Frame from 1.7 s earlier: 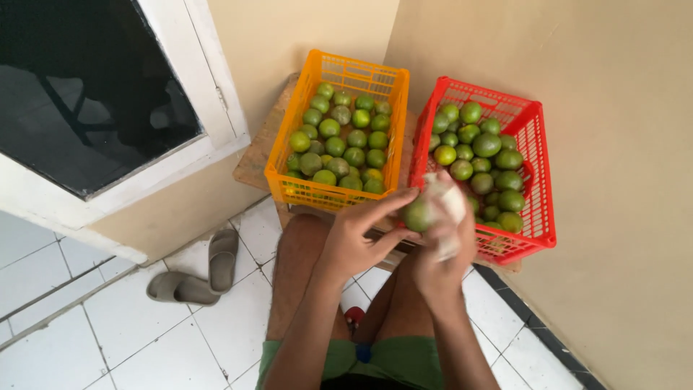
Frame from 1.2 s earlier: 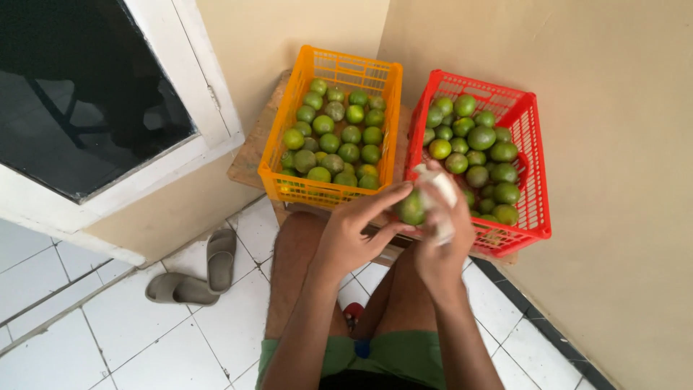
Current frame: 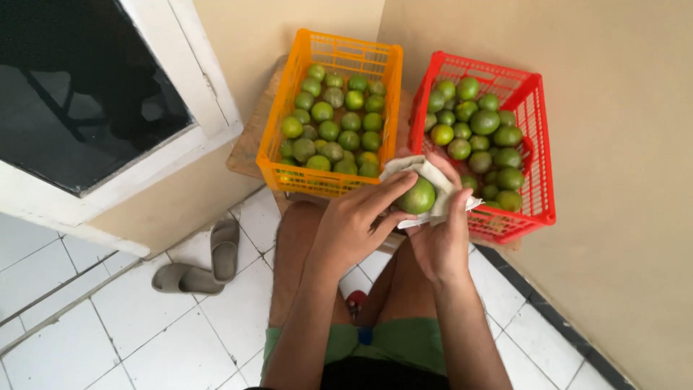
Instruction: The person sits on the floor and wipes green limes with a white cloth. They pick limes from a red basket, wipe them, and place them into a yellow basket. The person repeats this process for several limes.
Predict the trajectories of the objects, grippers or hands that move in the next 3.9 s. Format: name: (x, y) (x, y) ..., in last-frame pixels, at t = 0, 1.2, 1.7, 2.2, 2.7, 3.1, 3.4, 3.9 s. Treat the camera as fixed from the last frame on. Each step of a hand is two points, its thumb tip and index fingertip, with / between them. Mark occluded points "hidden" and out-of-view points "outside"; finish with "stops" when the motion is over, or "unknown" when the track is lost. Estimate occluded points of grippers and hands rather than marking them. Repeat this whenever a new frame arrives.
white cloth: (435, 184) (445, 190) (443, 190) (437, 188) (448, 186) (429, 203) (435, 204) (459, 202)
right hand: (473, 190)/(444, 158) (459, 197)/(446, 168) (447, 197)/(439, 169) (440, 204)/(430, 156) (448, 189)/(428, 167) (417, 222)/(402, 195) (416, 229)/(408, 198) (471, 199)/(446, 172)

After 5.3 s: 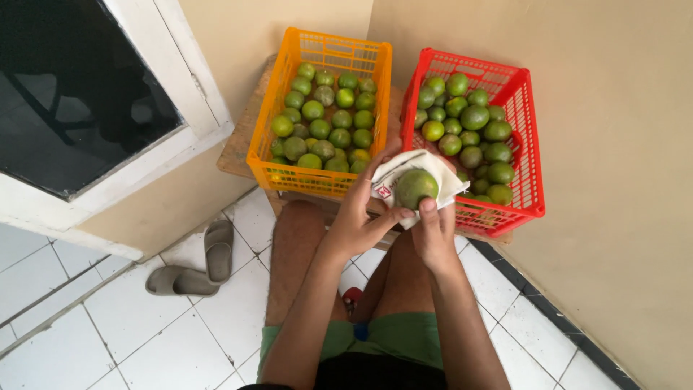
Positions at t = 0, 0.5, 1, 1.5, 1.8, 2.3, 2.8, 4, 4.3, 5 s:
white cloth: (424, 173) (390, 158) (408, 151) (405, 131) (409, 131) (404, 131) (407, 130) (397, 134) stops
green lime: (416, 188) (409, 171) (416, 149) (422, 133) (425, 133) (423, 133) (425, 135) (415, 138) stops
left hand: (420, 210)/(399, 142) (400, 188)/(380, 151) (416, 177)/(425, 138) (417, 140)/(413, 102) (423, 147)/(425, 104) (417, 142)/(412, 100) (418, 142)/(417, 101) (408, 140)/(410, 106) stops
right hand: (433, 191)/(441, 155) (407, 190)/(423, 151) (410, 156)/(426, 129) (414, 147)/(425, 117) (416, 146)/(426, 110) (419, 138)/(433, 110) (417, 141)/(440, 111) (409, 152)/(417, 127) (419, 142)/(419, 128) (408, 152)/(419, 126)

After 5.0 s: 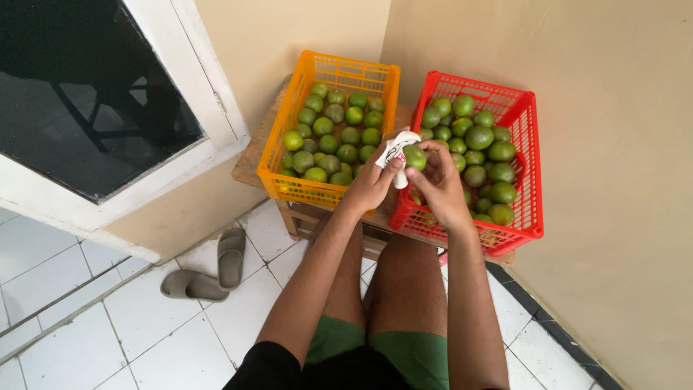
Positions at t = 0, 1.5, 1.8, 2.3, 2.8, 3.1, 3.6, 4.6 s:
white cloth: (395, 152) (398, 151) (415, 157) (422, 176) (395, 190) (387, 192) (399, 209) (387, 202)
green lime: (413, 158) (417, 154) (430, 154) (432, 156) (417, 193) (410, 194) (431, 202) (407, 216)
left hand: (403, 158)/(408, 127) (402, 155)/(410, 123) (420, 173)/(426, 130) (427, 194)/(423, 146) (402, 201)/(398, 157) (393, 205)/(392, 162) (400, 227)/(411, 178) (383, 211)/(388, 183)
right hand: (406, 169)/(417, 146) (409, 166)/(416, 140) (421, 166)/(446, 129) (426, 175)/(438, 144) (412, 205)/(416, 172) (407, 211)/(410, 168) (421, 216)/(449, 187) (399, 230)/(406, 199)

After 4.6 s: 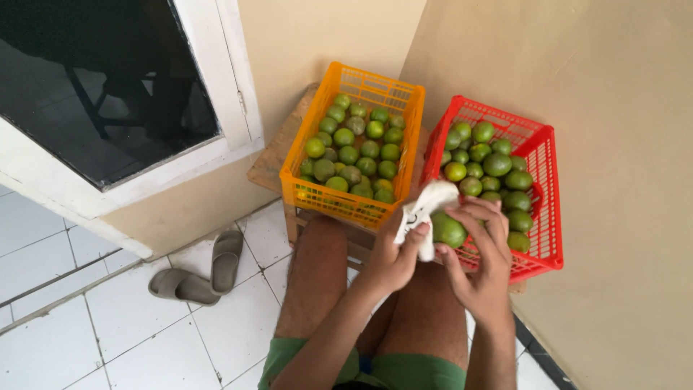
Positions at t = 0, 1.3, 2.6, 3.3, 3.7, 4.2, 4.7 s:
white cloth: (422, 213) (437, 220) (434, 227) (468, 221) (461, 219) (463, 223) (471, 225)
green lime: (447, 229) (459, 219) (442, 242) (438, 224) (434, 223) (440, 226) (441, 222)
left hand: (419, 222)/(423, 194) (445, 227)/(450, 187) (442, 254)/(405, 169) (438, 240)/(444, 204) (438, 237)/(440, 201) (447, 241)/(448, 209) (446, 236)/(447, 204)
right hand: (437, 242)/(448, 212) (445, 234)/(467, 198) (430, 246)/(445, 208) (469, 228)/(491, 218) (453, 223)/(456, 204) (457, 235)/(470, 217) (464, 235)/(471, 214)

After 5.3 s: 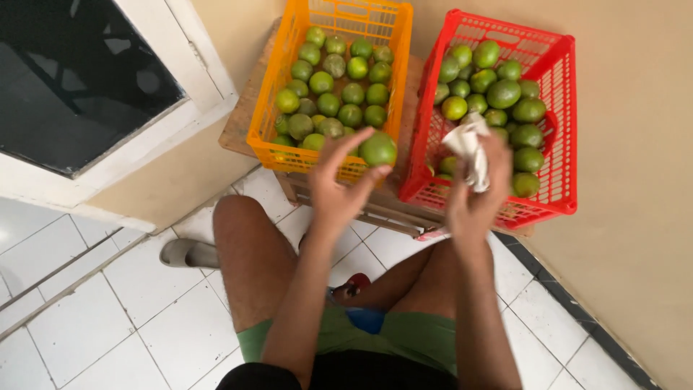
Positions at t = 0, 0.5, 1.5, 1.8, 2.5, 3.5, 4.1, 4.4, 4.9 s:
white cloth: (469, 148) (477, 135) (498, 122) (528, 128) (534, 127) (500, 130) (453, 172) (458, 217) (507, 195)
green lime: (378, 149) (320, 107) (331, 108) stops
green lime: hidden (455, 166) (455, 166) (455, 166) hidden (412, 176) (426, 195) (435, 199) (452, 205)
left hand: (388, 169)/(371, 134) (325, 112)/(325, 99) (366, 94)/(370, 83) (466, 145)/(472, 137) (458, 173)/(455, 160) (424, 196)/(414, 154) (431, 208)/(434, 159) (437, 216)/(451, 176) (447, 219)/(459, 181)
right hand: (461, 154)/(474, 135) (474, 142)/(475, 124) (489, 132)/(506, 100) (509, 121)/(554, 108) (554, 123)/(578, 120) (507, 145)/(520, 122) (470, 200)/(467, 183) (436, 238)/(450, 213) (524, 208)/(531, 191)

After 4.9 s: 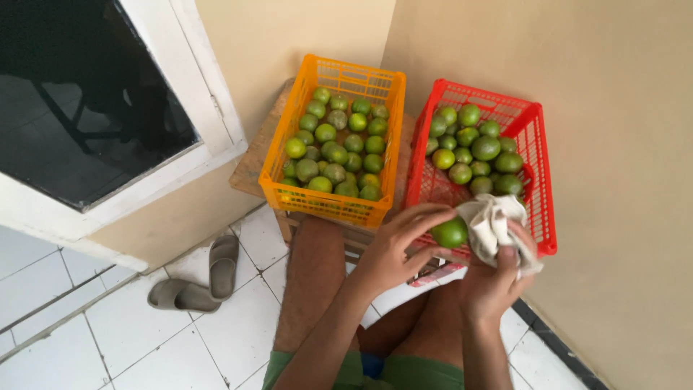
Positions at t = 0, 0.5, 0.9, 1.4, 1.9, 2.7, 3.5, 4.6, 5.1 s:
white cloth: (496, 229) (479, 221) (473, 232) (482, 224) (465, 222) (462, 228) (454, 232) (459, 222) (456, 224)
green lime: (449, 231) (446, 232) (445, 228) (445, 222) (434, 227) (435, 224) hidden (429, 227) (429, 227)
left hand: (444, 247)/(454, 212) (456, 251)/(455, 207) (458, 250)/(455, 204) (446, 244)/(445, 202) (440, 242)/(442, 213) (438, 241)/(440, 222) (442, 237)/(434, 216) stops
right hand: (512, 240)/(517, 226) (491, 236)/(492, 213) (478, 255)/(487, 226) (497, 232)/(495, 211) (462, 236)/(465, 217) (451, 236)/(456, 221) (450, 248)/(461, 231) (449, 243)/(463, 222) (448, 245)/(461, 222)

